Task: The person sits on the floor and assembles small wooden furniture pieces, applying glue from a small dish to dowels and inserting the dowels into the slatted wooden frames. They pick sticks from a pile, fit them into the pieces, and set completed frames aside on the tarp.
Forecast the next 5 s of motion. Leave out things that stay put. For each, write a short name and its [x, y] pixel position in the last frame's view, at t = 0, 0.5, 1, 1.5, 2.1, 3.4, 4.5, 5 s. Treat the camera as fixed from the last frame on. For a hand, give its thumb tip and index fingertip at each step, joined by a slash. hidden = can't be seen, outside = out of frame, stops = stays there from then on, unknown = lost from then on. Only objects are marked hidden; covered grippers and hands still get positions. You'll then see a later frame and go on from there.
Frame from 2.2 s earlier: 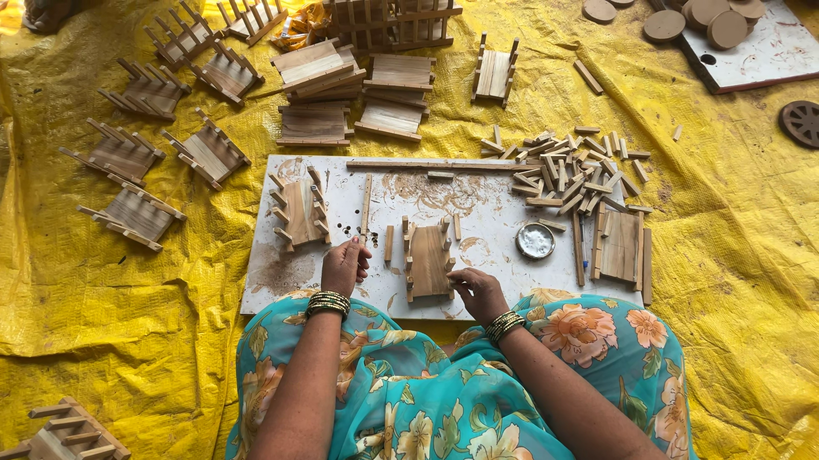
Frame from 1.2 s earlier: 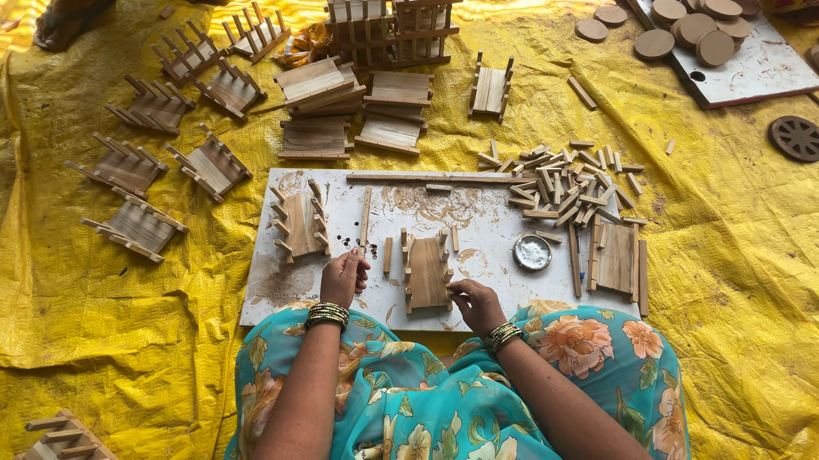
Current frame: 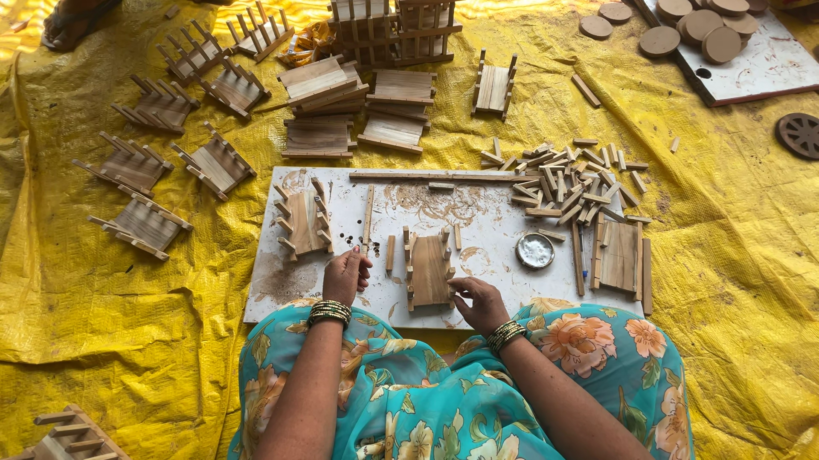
wooden frame with upright dowels: [429, 270] [429, 270] [429, 270] [429, 270] [429, 270] [435, 264] [291, 212] [115, 314]
left hand: [356, 247]/[369, 267] [356, 247]/[369, 267] [358, 247]/[370, 267] [381, 264]/[384, 269] [415, 308]/[404, 305] [428, 300]/[428, 285] [294, 258]/[292, 246] [143, 339]/[141, 330]
right hand: [452, 297]/[449, 282] [480, 279]/[474, 274] [448, 309]/[461, 309] [448, 308]/[458, 308] [447, 308]/[455, 308] [458, 300]/[466, 301] [465, 305]/[467, 294] [474, 303]/[475, 292]

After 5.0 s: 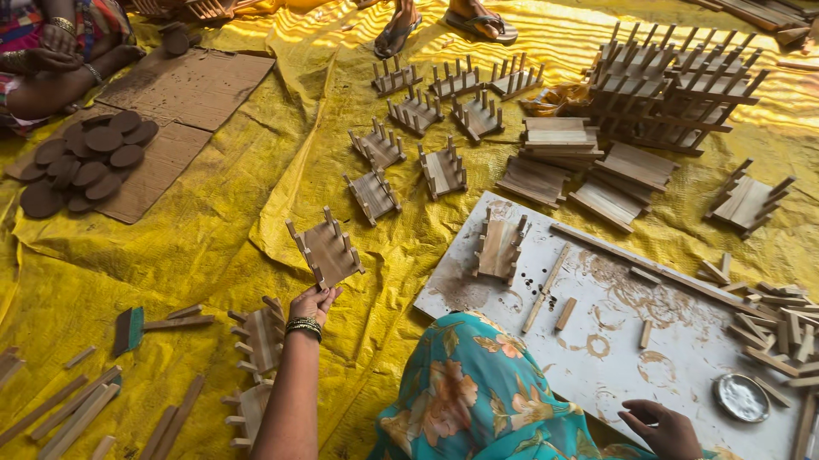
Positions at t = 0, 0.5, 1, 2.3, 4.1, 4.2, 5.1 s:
wooden frame with upright dowels: [328, 252] [339, 277] stops
flat wooden base with two side rails: [607, 203] [607, 203] [607, 203] [607, 203] [603, 202] [623, 197] [611, 367]
left hand: [333, 279]/[333, 272] [347, 297]/[348, 292] [348, 300]/[345, 294] [333, 313]/[328, 311] unknown
right hand: [616, 410]/[620, 399] [617, 414]/[623, 404] [615, 412]/[619, 403] [608, 408]/[611, 396] [606, 234]/[610, 240] [635, 229]/[627, 237] [643, 411]/[640, 410]

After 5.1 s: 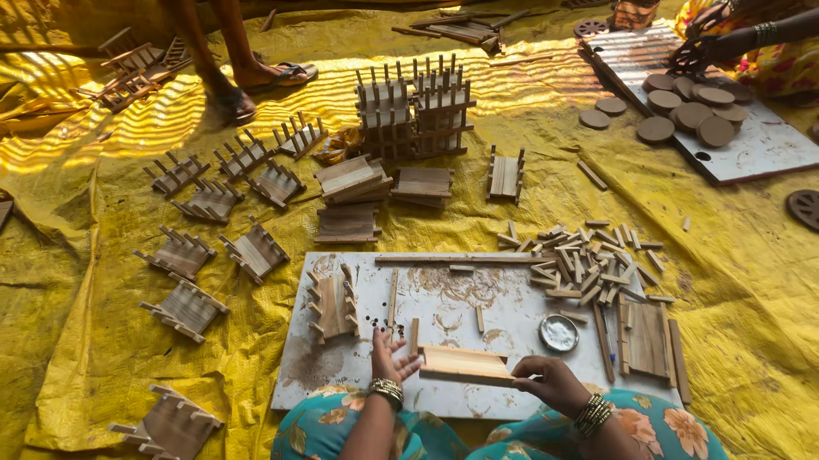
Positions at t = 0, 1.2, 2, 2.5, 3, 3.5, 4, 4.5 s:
flat wooden base with two side rails: [467, 365] [462, 348] [473, 365] stops
short wooden dowel: [480, 319] [506, 317] [597, 315] [575, 318] [563, 318] [560, 320] stops
left hand: [375, 326]/[390, 328] [443, 359]/[433, 360] [452, 384]/[440, 387] [439, 393]/[441, 394] [449, 382]/[452, 389] [451, 389]/[454, 395] stops
right hand: [514, 382]/[513, 381] [508, 325]/[507, 320] [593, 320]/[604, 298] [577, 307]/[586, 298] [564, 312]/[573, 313] [559, 314]/[568, 314] [559, 313]/[562, 304] [558, 318]/[558, 306]

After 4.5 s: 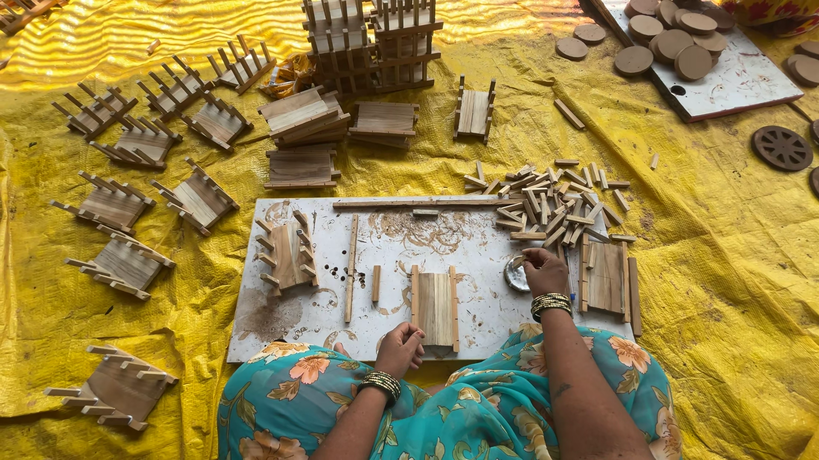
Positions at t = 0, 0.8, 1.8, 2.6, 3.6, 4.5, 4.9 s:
short wooden dowel: [520, 261] [523, 261] [544, 260] [533, 261] [539, 264] [512, 259] [439, 298]
left hand: [420, 334]/[422, 338] [421, 334]/[425, 339] [418, 327]/[420, 333] [423, 331]/[425, 336] [420, 329]/[422, 334] [397, 311]/[401, 311] [442, 305]/[442, 291]
right hand: [522, 259]/[522, 248] [527, 255]/[528, 245] [554, 250]/[559, 249] [531, 261]/[539, 261] [554, 249]/[555, 257] [524, 256]/[521, 256] [448, 292]/[454, 291]

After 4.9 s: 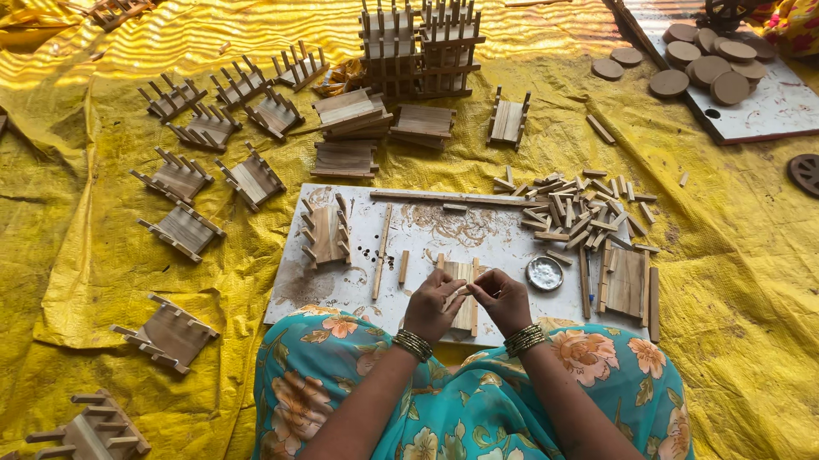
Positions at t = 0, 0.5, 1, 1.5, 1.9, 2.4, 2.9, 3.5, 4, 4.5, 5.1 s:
flat wooden base with two side rails: [457, 296] [457, 296] [457, 302] [453, 309] [448, 317] [442, 307] [447, 301] stops
short wooden dowel: [461, 291] [434, 274] [422, 270] [426, 262] [424, 263] [419, 263] [425, 261] stops
left hand: [464, 296]/[464, 283] [442, 281]/[442, 274] [426, 279]/[425, 272] [424, 270]/[426, 261] [424, 272]/[425, 263] [415, 269]/[415, 262] [424, 269]/[424, 260] stops
right hand: [470, 287]/[476, 287] [484, 287]/[484, 276] [471, 311]/[476, 285] [470, 319]/[474, 291] [466, 326]/[466, 298] [437, 361]/[445, 294] [434, 345]/[455, 291] [437, 333]/[454, 293] stops

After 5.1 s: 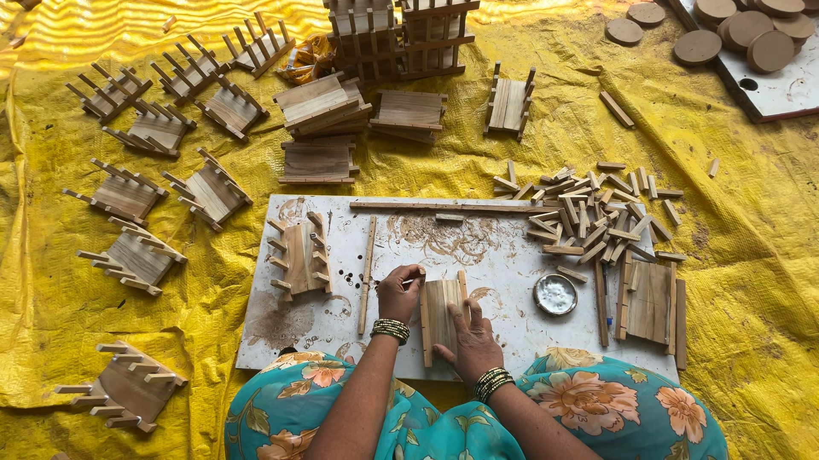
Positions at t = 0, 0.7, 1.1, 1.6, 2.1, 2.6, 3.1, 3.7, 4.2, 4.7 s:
left hand: [419, 279]/[422, 270] [420, 279]/[423, 270] [420, 279]/[422, 271] [423, 281]/[424, 268] [412, 278]/[402, 253] [361, 290]/[356, 274] [377, 311]/[378, 301] [387, 306]/[391, 297] [393, 309]/[397, 302] [395, 310]/[398, 306]
right hand: [437, 351]/[451, 302] [437, 350]/[452, 302] [438, 349]/[452, 302] [438, 349]/[452, 302] [439, 343]/[450, 300] [570, 263]/[562, 257] [560, 263]/[556, 255] [574, 259]/[581, 243] [568, 269]/[564, 255] [563, 273]/[557, 260]

